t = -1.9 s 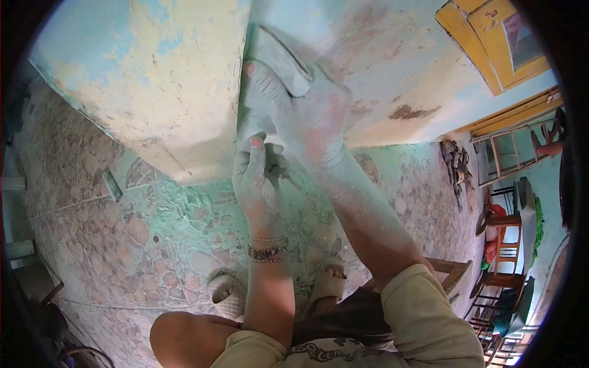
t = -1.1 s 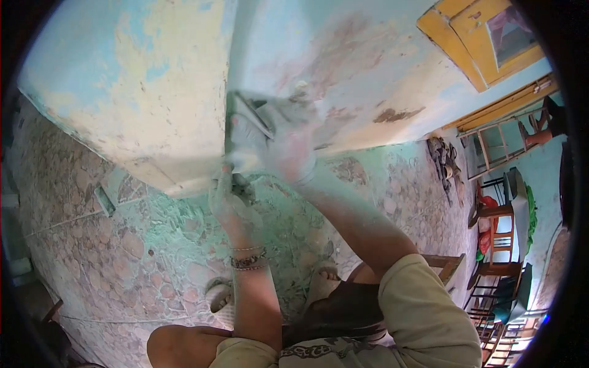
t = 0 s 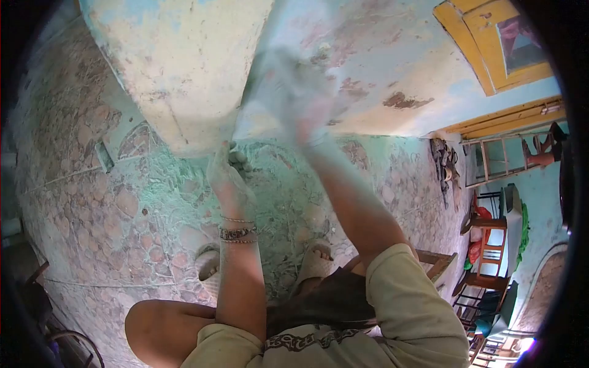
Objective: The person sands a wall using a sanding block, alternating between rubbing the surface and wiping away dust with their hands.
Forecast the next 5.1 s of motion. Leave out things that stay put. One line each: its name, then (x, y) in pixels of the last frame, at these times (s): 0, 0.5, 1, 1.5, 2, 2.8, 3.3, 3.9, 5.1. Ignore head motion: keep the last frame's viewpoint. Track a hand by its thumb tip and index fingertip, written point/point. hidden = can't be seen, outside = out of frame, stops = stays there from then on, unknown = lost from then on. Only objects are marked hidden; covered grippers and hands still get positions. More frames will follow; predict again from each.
folded gray sandpaper block: (271, 83) (279, 111) (348, 43) (299, 98) (306, 91) (328, 41) (393, 73) (323, 84) (341, 50)
left hand: (222, 145)/(233, 148) (224, 147)/(230, 149) (249, 137)/(254, 142) (252, 127)/(259, 129) (275, 106)/(281, 101) (279, 101)/(285, 102) (258, 110)/(256, 110) (265, 117)/(257, 108) (234, 123)/(230, 121)
right hand: (300, 41)/(309, 35) (274, 112)/(282, 96) (331, 41)/(330, 35) (288, 93)/(290, 88) (295, 86)/(298, 78) (319, 41)/(320, 36) (404, 68)/(399, 60) (318, 79)/(318, 74) (284, 61)/(297, 57)

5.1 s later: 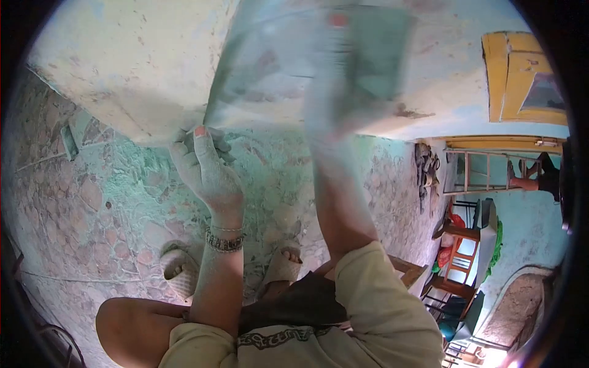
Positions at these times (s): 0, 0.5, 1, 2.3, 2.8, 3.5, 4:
folded gray sandpaper block: (354, 51) (327, 50) (339, 60) (338, 130) (420, 124) (345, 94) (367, 79)
left hand: (197, 129)/(193, 123) (202, 129)/(197, 122) (205, 125)/(199, 120) (270, 116)/(246, 79) (282, 119)/(267, 79) (297, 141)/(291, 125) (289, 140)/(283, 126)
right hand: (271, 54)/(290, 49) (270, 61)/(285, 54) (273, 40)/(298, 30) (334, 128)/(338, 111) (421, 121)/(420, 114) (343, 89)/(353, 99) (351, 87)/(360, 94)

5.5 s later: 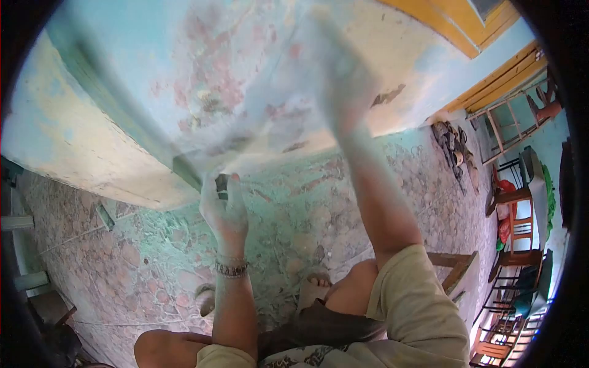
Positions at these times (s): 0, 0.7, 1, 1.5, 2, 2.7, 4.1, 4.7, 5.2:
folded gray sandpaper block: (313, 55) (313, 130) (313, 132) (321, 116) (332, 66) outside outside outside outside
left hand: (235, 179)/(227, 169) (298, 96)/(304, 64) (338, 70)/(356, 19) (296, 97)/(295, 45) (194, 34)/outside (178, 48)/outside unknown
right hand: (289, 66)/(299, 58) (304, 137)/(302, 119) (307, 138)/(305, 120) (312, 119)/(313, 101) (323, 49)/(313, 35) (229, 0)/outside outside outside outside

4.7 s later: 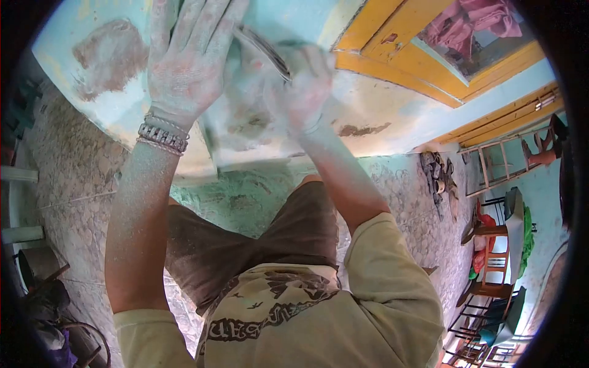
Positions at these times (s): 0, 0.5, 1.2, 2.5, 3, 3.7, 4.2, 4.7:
folded gray sandpaper block: (260, 60) (274, 64) (274, 53) (278, 58) (346, 1) hidden outside (236, 1)
left hand: (210, 40)/outside (210, 41)/outside (202, 36)/outside (209, 32)/outside (218, 43)/(231, 5) (221, 60)/(234, 38) (215, 88)/(228, 65) (207, 104)/(219, 74)
right hand: (262, 58)/(260, 48) (272, 46)/(282, 43) (272, 45)/(281, 32) (280, 43)/(290, 33) (298, 14)/(306, 11) outside outside (232, 4)/outside

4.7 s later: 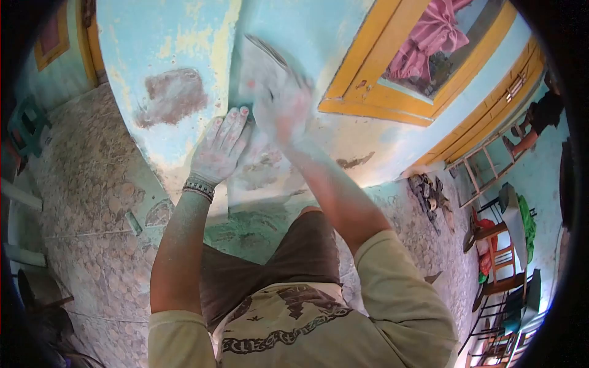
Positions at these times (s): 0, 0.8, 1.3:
folded gray sandpaper block: (264, 69) (266, 92) (261, 84)
left hand: (237, 142)/(246, 120) (236, 153)/(240, 133) (235, 157)/(239, 139)
right hand: (262, 71)/(266, 65) (258, 88)/(271, 79) (257, 79)/(261, 75)

